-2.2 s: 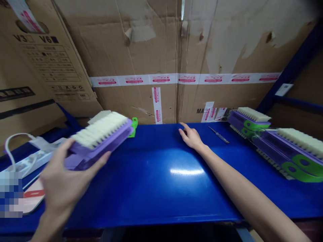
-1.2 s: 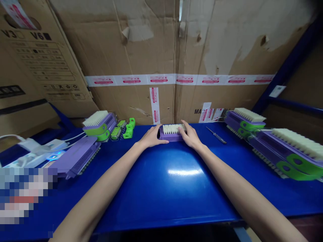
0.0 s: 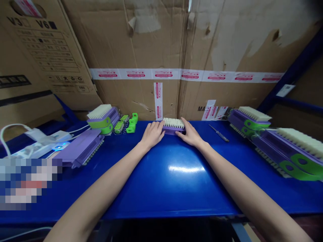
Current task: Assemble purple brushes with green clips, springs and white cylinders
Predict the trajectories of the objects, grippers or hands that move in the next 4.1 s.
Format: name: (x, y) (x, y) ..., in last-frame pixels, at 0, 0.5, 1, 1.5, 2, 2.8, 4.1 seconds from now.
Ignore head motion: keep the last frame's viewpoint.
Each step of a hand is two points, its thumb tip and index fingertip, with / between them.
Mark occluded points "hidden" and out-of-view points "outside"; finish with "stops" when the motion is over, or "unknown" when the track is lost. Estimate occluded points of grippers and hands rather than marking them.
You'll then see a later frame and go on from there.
left hand: (164, 130)/(163, 122) (164, 131)/(162, 122) (163, 130)/(162, 122) (164, 131)/(162, 121) (164, 130)/(161, 121) (169, 134)/(163, 124) (143, 131)/(143, 125)
right hand: (176, 132)/(180, 117) (176, 132)/(180, 118) (176, 132)/(180, 118) (176, 132)/(180, 117) (178, 131)/(181, 116) (183, 128)/(183, 117) (181, 127)/(181, 117)

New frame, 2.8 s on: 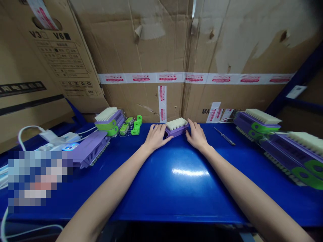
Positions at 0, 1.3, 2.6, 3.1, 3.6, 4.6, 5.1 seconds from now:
purple brush with white bristles: (177, 127) (175, 128) (176, 128) (177, 127) (177, 127) (174, 130) (172, 132)
green end clip: (136, 130) hidden (193, 123) (190, 131) (190, 130) (189, 133) (183, 134)
left hand: (173, 137)/(167, 126) (147, 133)/(148, 128) (172, 135)/(171, 126) (167, 135)/(167, 125) (166, 134)/(167, 127) (168, 137)/(165, 125) (173, 142)/(167, 125)
right hand: (187, 130)/(187, 120) (185, 129)/(186, 119) (198, 117)/(195, 117) (193, 126)/(192, 127) (191, 127)/(195, 124) (184, 127)/(186, 129) (181, 128)/(180, 129)

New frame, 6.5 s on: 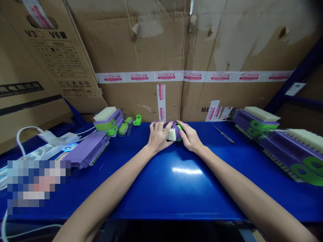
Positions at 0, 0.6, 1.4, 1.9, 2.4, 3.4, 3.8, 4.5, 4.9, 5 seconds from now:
left hand: (172, 137)/(172, 122) (174, 136)/(172, 122) (176, 140)/(174, 121) (170, 139)/(174, 123) (175, 140)/(176, 124) (179, 137)/(175, 117) (171, 135)/(174, 122) (173, 135)/(174, 123) stops
right hand: (180, 131)/(176, 121) (178, 130)/(174, 120) (178, 129)/(175, 120) (177, 129)/(175, 120) (180, 126)/(175, 121) (183, 125)/(183, 118) (179, 129)/(179, 119) (181, 128)/(177, 119) stops

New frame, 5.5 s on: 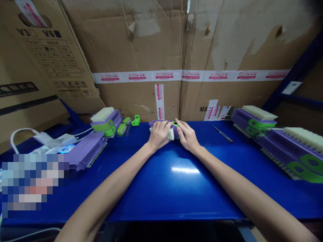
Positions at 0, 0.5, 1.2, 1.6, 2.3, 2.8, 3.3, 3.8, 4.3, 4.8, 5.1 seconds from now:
purple brush with white bristles: (167, 130) (168, 129) (172, 127) stops
green end clip: (176, 126) (176, 124) (181, 133) (185, 133) hidden hidden hidden hidden hidden hidden hidden
flat green slotted plate: (121, 128) (121, 128) (121, 128) (121, 128) (121, 128) (121, 128) hidden hidden hidden hidden (152, 126)
left hand: (173, 133)/(173, 122) (171, 133)/(172, 121) (175, 135)/(167, 118) (171, 134)/(168, 123) (172, 135)/(168, 127) (161, 126)/(158, 127) (129, 123)/(128, 122) (126, 128)/(124, 126) (129, 122)/(127, 119) (148, 130)/(150, 126) (149, 126)/(151, 123)
right hand: (179, 128)/(174, 118) (178, 128)/(176, 118) (185, 124)/(182, 117) (189, 124)/(189, 119) (177, 130)/(177, 121) (178, 129)/(178, 121) unknown

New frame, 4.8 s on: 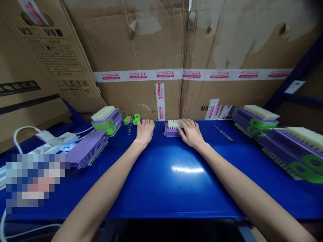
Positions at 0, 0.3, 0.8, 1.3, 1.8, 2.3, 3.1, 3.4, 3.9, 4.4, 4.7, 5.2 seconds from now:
flat green slotted plate: hidden (153, 125) (157, 128) (161, 132) stops
white cylinder piece: hidden hidden hidden hidden (149, 125) (147, 125) hidden hidden hidden hidden (145, 118) (150, 119)
left hand: (149, 130)/(151, 125) (150, 125)/(152, 122) (156, 125)/(158, 122) (162, 132)/(161, 131) (150, 126)/(147, 125) (149, 124)/(145, 122) (146, 119)/(144, 120) (147, 123)/(141, 123) (146, 121)/(141, 122) (144, 120)/(141, 119) (147, 119)/(143, 113) (151, 121)/(148, 113)

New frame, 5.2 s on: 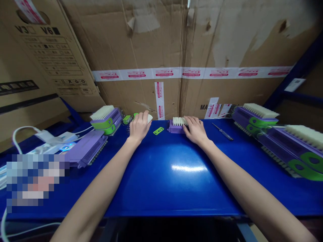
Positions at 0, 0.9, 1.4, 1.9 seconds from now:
white cylinder piece: (149, 118) (150, 126) (150, 130) (150, 130)
left hand: (150, 121)/(147, 112) (155, 128)/(151, 126) (134, 122)/(130, 122) (128, 121)/(127, 120)

